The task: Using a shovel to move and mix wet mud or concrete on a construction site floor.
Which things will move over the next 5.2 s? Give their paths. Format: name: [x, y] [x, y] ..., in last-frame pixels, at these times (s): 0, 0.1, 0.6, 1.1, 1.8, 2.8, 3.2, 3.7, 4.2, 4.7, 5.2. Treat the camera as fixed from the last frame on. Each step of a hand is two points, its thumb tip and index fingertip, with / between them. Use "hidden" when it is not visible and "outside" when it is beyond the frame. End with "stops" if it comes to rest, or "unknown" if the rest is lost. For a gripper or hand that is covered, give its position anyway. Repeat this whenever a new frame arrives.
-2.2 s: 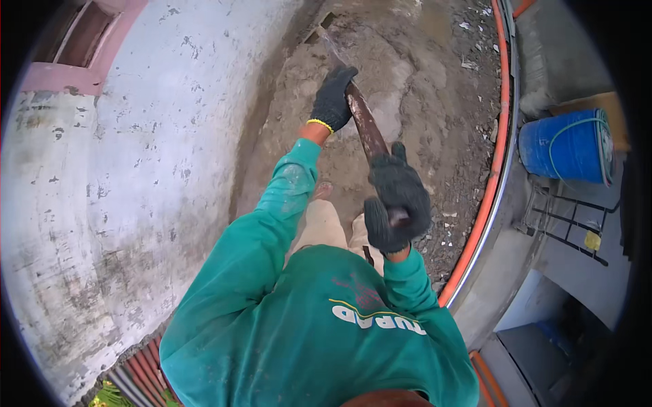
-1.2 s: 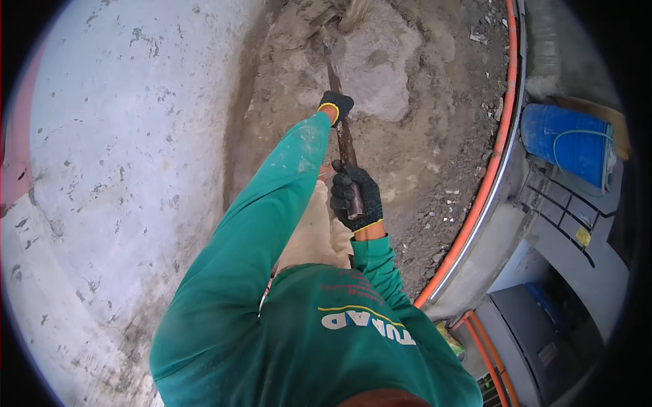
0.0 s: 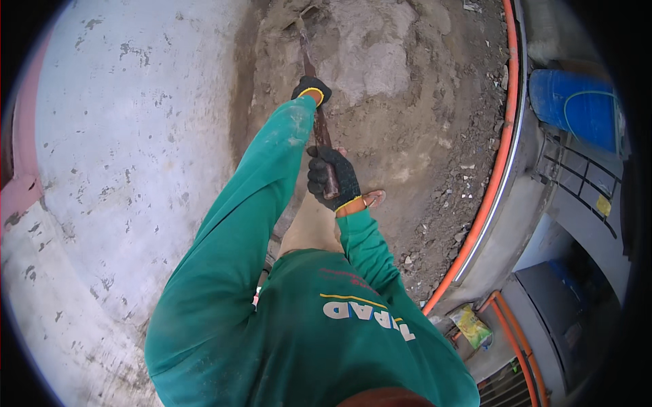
long-handled shovel: [315, 94] [323, 96] [324, 135] [358, 173] [383, 191] [363, 201] [351, 202] [335, 186] [320, 194] [332, 176] [385, 240]
left hand: [326, 88]/[309, 85] [333, 105]/[317, 98] [339, 153]/[323, 142] [372, 181]/[361, 171] [387, 184]/[384, 185] [372, 220]/[367, 222] [354, 211]/[351, 215] [344, 196]/[339, 198] [328, 204]/[324, 206] [349, 160]/[345, 162] [394, 259]/[388, 261]
right hand: [328, 152]/[315, 152] [339, 173]/[327, 172] [348, 230]/[337, 229] [387, 267]/[380, 267] [411, 298]/[403, 295] [350, 328]/[354, 330] [332, 316]/[334, 319] unknown

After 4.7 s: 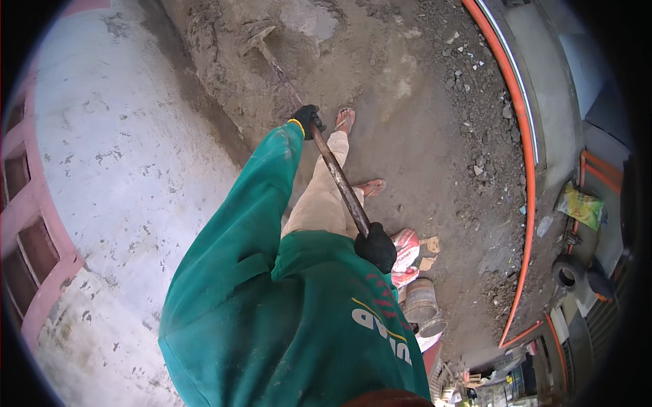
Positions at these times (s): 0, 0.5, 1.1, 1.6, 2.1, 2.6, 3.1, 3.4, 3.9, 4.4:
long-handled shovel: [314, 130] [397, 147] [378, 71] [457, 57] [432, 13] outside outside outside outside outside
left hand: [316, 107]/[314, 111] [426, 161]/[421, 168] [378, 68]/[377, 72] [480, 61]/[481, 69] [440, 20]/[441, 22] outside outside outside outside outside

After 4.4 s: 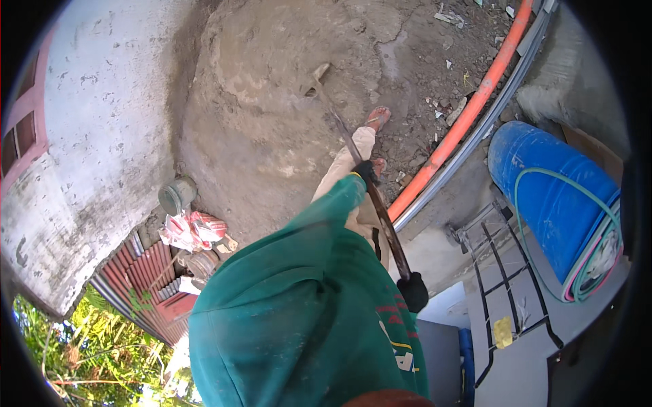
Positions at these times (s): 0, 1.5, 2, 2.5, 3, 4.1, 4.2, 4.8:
long-handled shovel: [357, 158] [356, 99] [352, 30] [360, 54] [351, 101] [291, 213] [297, 218] [245, 192]
left hand: [372, 162]/[370, 166] [371, 104]/[369, 107] [370, 36]/[366, 43] [373, 69]/[357, 64] [374, 119]/[364, 117] [307, 214]/[306, 217] [312, 222]/[312, 224] [260, 192]/[260, 196]
right hand: [405, 281]/[410, 282] [400, 232]/[411, 244] [369, 96]/[377, 107] [362, 178]/[367, 179] [332, 245]/[337, 247] [339, 322]/[345, 327] [331, 327]/[337, 332] [265, 293]/[272, 297]

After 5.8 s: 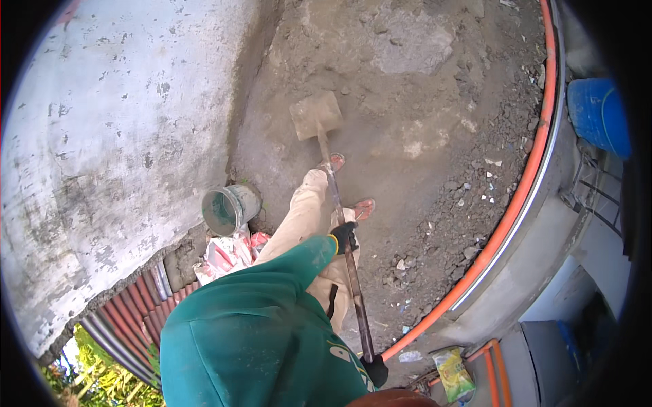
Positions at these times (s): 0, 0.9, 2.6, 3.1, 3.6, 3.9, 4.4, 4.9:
long-handled shovel: [340, 214] [303, 204] [257, 185] [275, 196] [299, 192] [292, 198] [296, 198] [302, 240]
left hand: [353, 225]/[355, 229] [319, 203]/[314, 207] [274, 224]/[272, 228] [288, 212]/[285, 214] [303, 198]/[300, 201] [296, 231]/[291, 233] [290, 258]/[285, 255] [305, 251]/[301, 252]
right hand: [367, 359]/[373, 363] [301, 335]/[309, 340] [278, 316]/[285, 318] [288, 313]/[292, 315] [270, 305]/[276, 309] [273, 316]/[277, 321] [255, 317]/[259, 322] [240, 339]/[242, 345]

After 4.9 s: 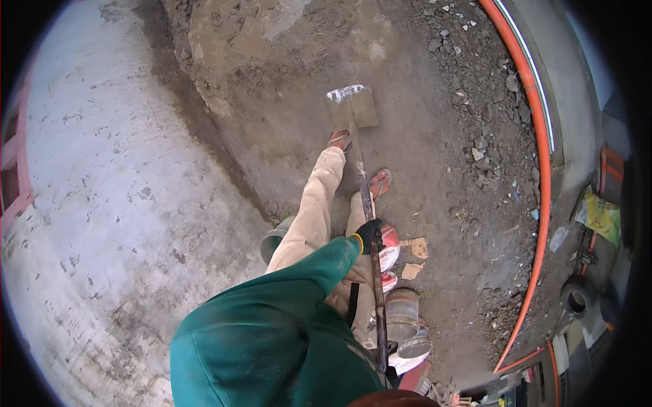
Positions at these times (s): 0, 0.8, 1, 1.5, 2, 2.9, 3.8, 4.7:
long-handled shovel: [367, 206] [328, 149] [305, 116] [351, 137] [407, 167] [333, 39] [465, 55] outside
left hand: [381, 216]/[378, 220] [336, 127]/[334, 132] [309, 105]/[306, 110] [370, 143]/[367, 151] [423, 173]/[416, 179] [326, 26]/[320, 33] [468, 60]/[468, 63] outside
right hand: [379, 357]/[385, 362] [350, 293]/[360, 299] [343, 273]/[340, 285] [378, 315]/[387, 318] [413, 350]/[417, 357] [446, 199]/[443, 205] [564, 212]/[570, 216] [532, 134]/[537, 135]

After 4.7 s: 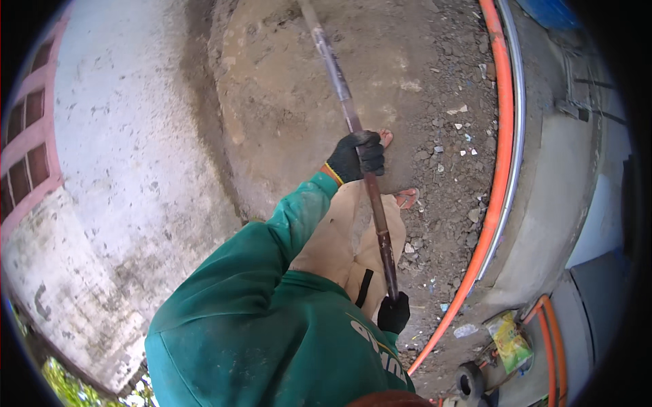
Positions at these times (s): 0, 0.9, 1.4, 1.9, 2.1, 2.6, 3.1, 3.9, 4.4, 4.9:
long-handled shovel: [354, 124] [311, 193] [249, 182] [270, 224] [309, 250] [252, 197] [211, 193] [282, 241] [232, 195] [232, 192]
left hand: [367, 132]/[364, 144] [326, 176]/[324, 182] [268, 175]/[265, 179] [288, 233]/[288, 236] [325, 261]/[325, 262] [264, 181]/[262, 186] [219, 172]/[216, 173] [295, 247]/[291, 252] [245, 183]/[244, 187] [245, 191]/[247, 193]
right hand: [389, 298]/[395, 300] [341, 299]/[350, 305] [292, 297]/[294, 301] [334, 330]/[339, 332] [332, 366]/[336, 369] [270, 281]/[275, 285] [237, 270]/[236, 273] [292, 342]/[297, 349] [251, 277]/[257, 281] [270, 304]/[275, 305]

